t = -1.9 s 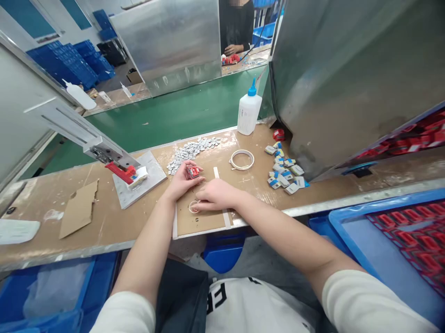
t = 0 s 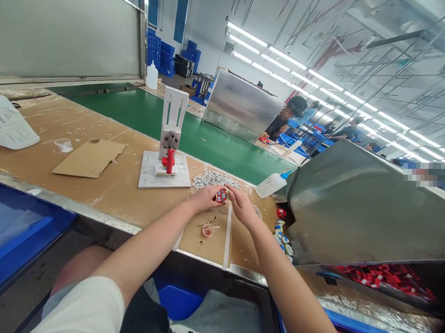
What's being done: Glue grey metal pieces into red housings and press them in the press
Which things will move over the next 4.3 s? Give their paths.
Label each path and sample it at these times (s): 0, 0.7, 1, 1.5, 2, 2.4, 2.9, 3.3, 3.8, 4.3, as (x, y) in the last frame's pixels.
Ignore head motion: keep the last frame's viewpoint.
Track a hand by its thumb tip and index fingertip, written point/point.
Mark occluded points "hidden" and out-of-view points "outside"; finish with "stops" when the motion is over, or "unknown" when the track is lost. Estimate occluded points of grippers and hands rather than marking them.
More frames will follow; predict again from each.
red plastic housing: (220, 196) (215, 188) (185, 183) (136, 161) (139, 162) (151, 163) (165, 162) stops
red plastic housing: (170, 161) (170, 161) (170, 161) (170, 161) (170, 161) (188, 165) (188, 153) stops
red press lever: (170, 161) (170, 161) (170, 161) (177, 150) (183, 111) (183, 111) (180, 108) (178, 127) (171, 151) (174, 155)
left hand: (223, 204)/(226, 194) (220, 196)/(220, 181) (192, 190)/(197, 171) (153, 168)/(148, 155) (152, 163)/(151, 156) (159, 166)/(157, 155) (178, 167)/(168, 156) (179, 167)/(169, 163) stops
right hand: (228, 192)/(222, 185) (223, 187)/(218, 177) (190, 181)/(187, 173) (176, 133)/(170, 152) (172, 157)/(178, 152) (184, 167)/(190, 169) (182, 104)/(187, 97) (167, 129)/(168, 121) (171, 171)/(164, 168) (174, 177)/(167, 175)

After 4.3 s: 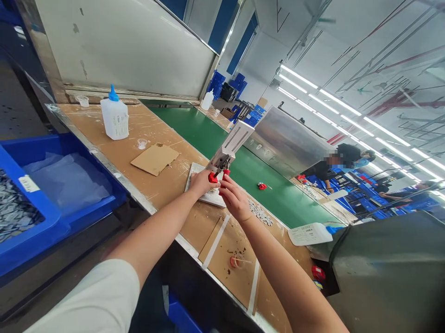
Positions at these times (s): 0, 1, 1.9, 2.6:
red plastic housing: (213, 178) hidden (223, 181) (223, 181)
left hand: (218, 185)/(214, 176) (206, 193)/(207, 171) (207, 179)/(208, 169) (267, 228)/(262, 223)
right hand: (221, 195)/(216, 191) (269, 251)/(266, 240) (267, 270)/(262, 271) (302, 298)/(303, 292)

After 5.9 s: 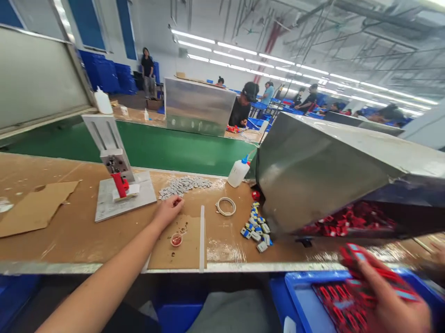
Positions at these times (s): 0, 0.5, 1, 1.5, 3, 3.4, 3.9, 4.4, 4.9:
bunch of red plastic housings: hidden (217, 210) (210, 212) (219, 215) (222, 212) (215, 211) (216, 198) (224, 202) (224, 202)
left hand: (183, 200)/(182, 205) (182, 204)/(182, 208) (182, 202)/(182, 206) (181, 197)/(185, 197) (181, 196)/(181, 201) (182, 196)/(182, 200) (187, 209)/(185, 197) (187, 207)/(183, 197) (179, 192)/(181, 194)
right hand: (358, 265)/(357, 246) (214, 213)/(214, 203) (204, 212)/(205, 200) (208, 207)/(211, 202) unknown

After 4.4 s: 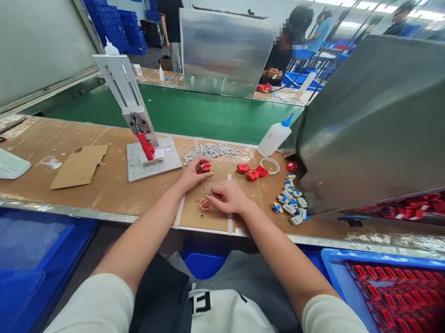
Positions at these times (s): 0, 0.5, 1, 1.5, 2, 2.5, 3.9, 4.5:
red plastic housing: (204, 167) (203, 166) (206, 164) (209, 175) (209, 177) (206, 175) (201, 169) (202, 169)
thin glue applicator stick: (207, 200) (205, 200) (208, 199) (220, 176) (219, 176) (230, 179) (207, 199) (208, 198)
left hand: (213, 173)/(208, 163) (206, 156)/(206, 160) (206, 157)/(208, 158) (215, 163)/(213, 174) (215, 165)/(211, 176) (212, 162)/(213, 170) (202, 153)/(208, 164) (206, 155)/(210, 163)
right hand: (206, 198)/(221, 200) (204, 200)/(215, 205) (208, 197)/(222, 202) (227, 169)/(234, 183) (222, 169)/(231, 182) (229, 179)/(230, 186) (208, 199)/(221, 210) (227, 195)/(230, 195)

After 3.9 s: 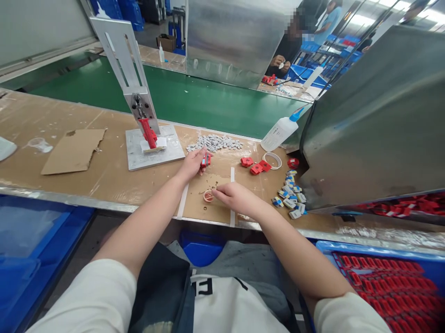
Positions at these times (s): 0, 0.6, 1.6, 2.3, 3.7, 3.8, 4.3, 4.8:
red plastic housing: (206, 161) (207, 161) (217, 159) stops
small grey metal piece: hidden hidden hidden hidden (242, 143) (236, 142) (237, 158) (232, 159)
left hand: (209, 144)/(213, 156) (212, 146)/(214, 155) (221, 163)/(220, 151) (222, 160)/(220, 149) stops
right hand: (213, 191)/(226, 202) (231, 188)/(234, 188) (233, 158)/(228, 154) unknown

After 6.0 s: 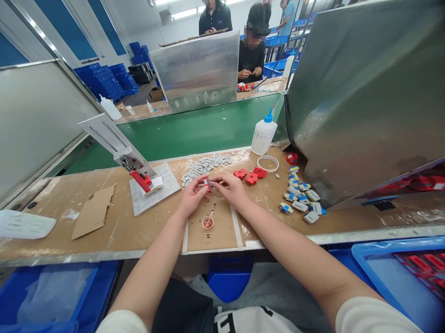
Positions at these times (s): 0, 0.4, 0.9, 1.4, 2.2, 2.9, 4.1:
left hand: (209, 187)/(208, 175) (209, 186)/(208, 177) (202, 184)/(203, 174) (207, 188)/(210, 176) (206, 187)/(209, 178) (205, 190)/(208, 182) (207, 192)/(209, 185)
right hand: (212, 183)/(209, 183) (211, 185)/(207, 187) (213, 188)/(205, 182) (209, 188)/(211, 193) (209, 189)/(211, 194) (207, 191)/(209, 195) (207, 193)/(210, 196)

